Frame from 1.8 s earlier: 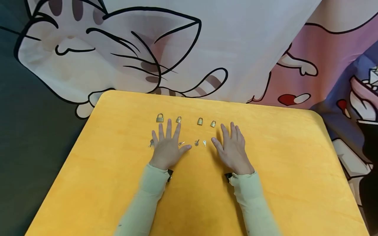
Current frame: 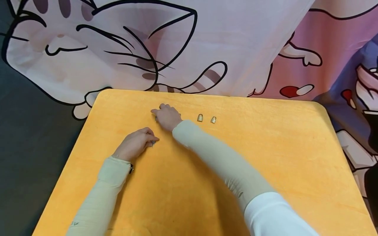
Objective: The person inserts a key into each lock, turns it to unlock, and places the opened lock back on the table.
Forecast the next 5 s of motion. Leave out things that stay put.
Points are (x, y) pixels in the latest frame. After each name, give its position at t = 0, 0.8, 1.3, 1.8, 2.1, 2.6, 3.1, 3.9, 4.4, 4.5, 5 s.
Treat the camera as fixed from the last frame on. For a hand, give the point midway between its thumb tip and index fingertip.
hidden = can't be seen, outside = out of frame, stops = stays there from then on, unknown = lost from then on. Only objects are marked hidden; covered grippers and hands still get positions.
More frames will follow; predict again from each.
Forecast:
large brass padlock: (156, 119) (157, 118) (160, 118) (171, 110) (190, 108) (206, 113) (219, 116) (224, 114) stops
bunch of silver keys: (152, 143) (150, 144) (152, 140) (155, 132) (157, 128) (173, 124) (192, 123) (207, 118) stops
left hand: (155, 143) (151, 145) (151, 140) (152, 133) (155, 130) (171, 124) (191, 124) (207, 118) (208, 118) (208, 116) (209, 115)
right hand: (152, 114) (157, 116) (159, 114) (166, 110) (184, 108) (202, 112) (215, 115) (223, 112) (225, 111) (225, 112) (223, 114)

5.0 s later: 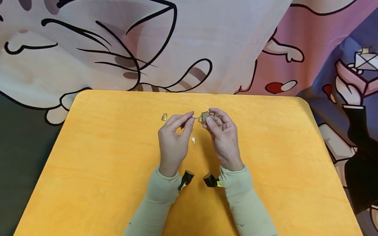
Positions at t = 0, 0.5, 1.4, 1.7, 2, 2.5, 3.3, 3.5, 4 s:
left hand: (193, 116) (194, 116) (196, 117) (196, 117) (197, 117) (195, 119) (198, 122) stops

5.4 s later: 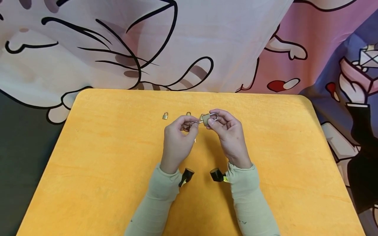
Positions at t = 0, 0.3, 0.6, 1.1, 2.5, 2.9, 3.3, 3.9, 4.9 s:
bunch of silver keys: (197, 123) (197, 123) (198, 123) (199, 125) (198, 125) (200, 125) (199, 125) (192, 129) (191, 130)

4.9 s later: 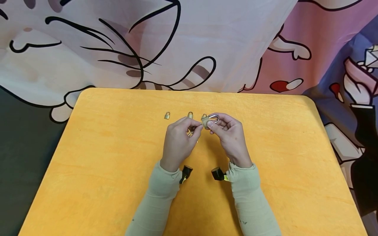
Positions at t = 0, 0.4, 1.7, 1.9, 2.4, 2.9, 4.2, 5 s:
large brass padlock: (207, 122) (207, 122) (205, 122) (206, 122) (205, 122) (203, 121) (167, 115) (147, 115)
bunch of silver keys: (194, 130) (194, 130) (194, 129) (199, 126) (199, 125) (197, 124) (164, 122) (147, 124)
left hand: (202, 127) (201, 127) (199, 125) (199, 125) (199, 124) (199, 124) (154, 140) (160, 146)
right hand: (208, 120) (208, 120) (206, 119) (206, 119) (205, 119) (204, 119) (168, 111) (147, 113)

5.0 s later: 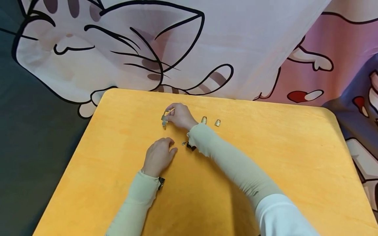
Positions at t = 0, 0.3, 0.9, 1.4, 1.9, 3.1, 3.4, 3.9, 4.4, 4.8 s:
small brass padlock: (184, 118) (184, 118) (184, 118) (184, 118) (184, 118) (189, 121) (199, 118) (221, 116) (225, 118) (222, 121)
small silver key: (184, 144) (184, 144) (184, 144) (184, 144) (185, 143) (187, 142) (187, 142) (196, 132) (207, 123) (211, 125)
left hand: (175, 147) (177, 146) (185, 146) (185, 147) (185, 146) (185, 146) (185, 145) (195, 133) (205, 123) (209, 124)
right hand: (164, 114) (164, 114) (166, 114) (175, 106) (181, 115) (185, 120) (194, 116) (216, 112) (222, 116) (220, 119)

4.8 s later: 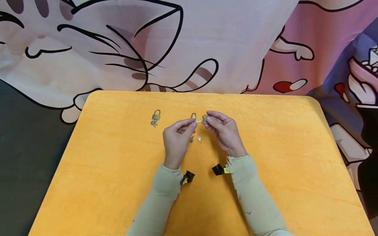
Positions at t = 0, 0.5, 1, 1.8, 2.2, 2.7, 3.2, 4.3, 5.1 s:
left hand: (195, 121) (196, 122) (194, 122) (198, 124) (199, 126) stops
right hand: (207, 115) (205, 116) (204, 117) (203, 117) (203, 118) (202, 119) stops

